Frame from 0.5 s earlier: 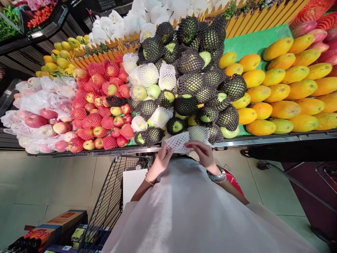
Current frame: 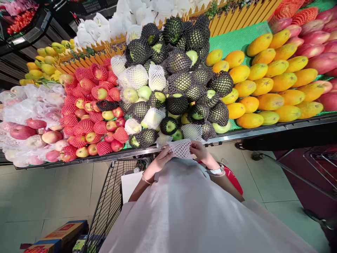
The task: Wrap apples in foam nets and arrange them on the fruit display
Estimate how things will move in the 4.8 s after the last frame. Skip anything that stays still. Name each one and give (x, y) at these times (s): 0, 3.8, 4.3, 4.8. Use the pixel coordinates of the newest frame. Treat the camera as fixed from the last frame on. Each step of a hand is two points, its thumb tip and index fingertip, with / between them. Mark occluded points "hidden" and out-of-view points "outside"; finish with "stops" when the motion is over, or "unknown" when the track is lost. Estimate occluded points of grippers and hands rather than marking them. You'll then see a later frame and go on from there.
white foam net sleeve: (181, 148) (175, 140) (168, 136) (172, 144)
green apple: (177, 135) (165, 140) (168, 135) (168, 145)
left hand: (173, 153)/(176, 146) (156, 139)/(156, 135) (159, 135)/(170, 136) (157, 137)/(165, 136)
right hand: (184, 148)/(182, 149) (199, 155)/(202, 145) (175, 145)/(172, 133) (175, 143)/(175, 135)

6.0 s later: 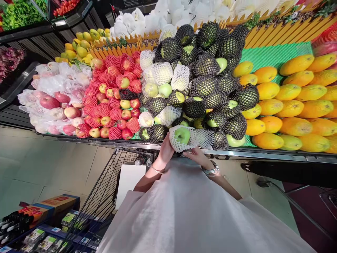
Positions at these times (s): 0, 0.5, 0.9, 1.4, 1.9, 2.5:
white foam net sleeve: (187, 138) (188, 142) (207, 132) (204, 127) (203, 126) (197, 130)
green apple: (182, 136) (188, 142) (207, 132) (204, 128) (204, 127) (199, 129)
left hand: (170, 132)/(177, 131) (169, 142)/(166, 130) (203, 138)/(217, 122) (200, 134)/(209, 121) (200, 129)/(205, 117) (151, 101)/(142, 87)
right hand: (181, 152)/(179, 139) (182, 150)/(193, 133) (198, 136)/(210, 124) (197, 133)/(206, 121) (200, 131)/(203, 118) (191, 138)/(201, 124)

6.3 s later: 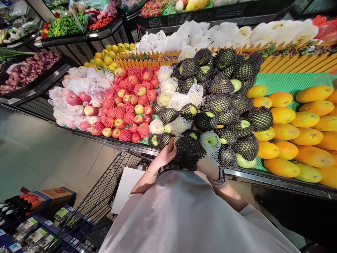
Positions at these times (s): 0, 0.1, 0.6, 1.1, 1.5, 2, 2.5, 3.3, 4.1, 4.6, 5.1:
pale green apple: (182, 147) (181, 148) (178, 151) (179, 153) (175, 150) (179, 143) (169, 142) (153, 142) hidden hidden hidden
black foam net sleeve: (189, 151) (187, 151) (181, 152) (180, 153) (176, 149) (181, 140) (175, 137) (163, 135) hidden hidden hidden
crumpled white foam net: hidden hidden hidden hidden hidden hidden hidden hidden (144, 178) (141, 185) (138, 192)

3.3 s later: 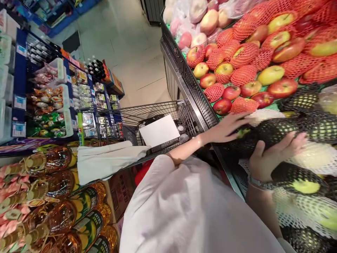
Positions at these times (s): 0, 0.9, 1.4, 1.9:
crumpled white foam net: hidden (176, 133) (170, 134) (164, 136)
left hand: (238, 133)/(248, 121) (146, 120)/(145, 119) (145, 122)/(147, 119) unknown

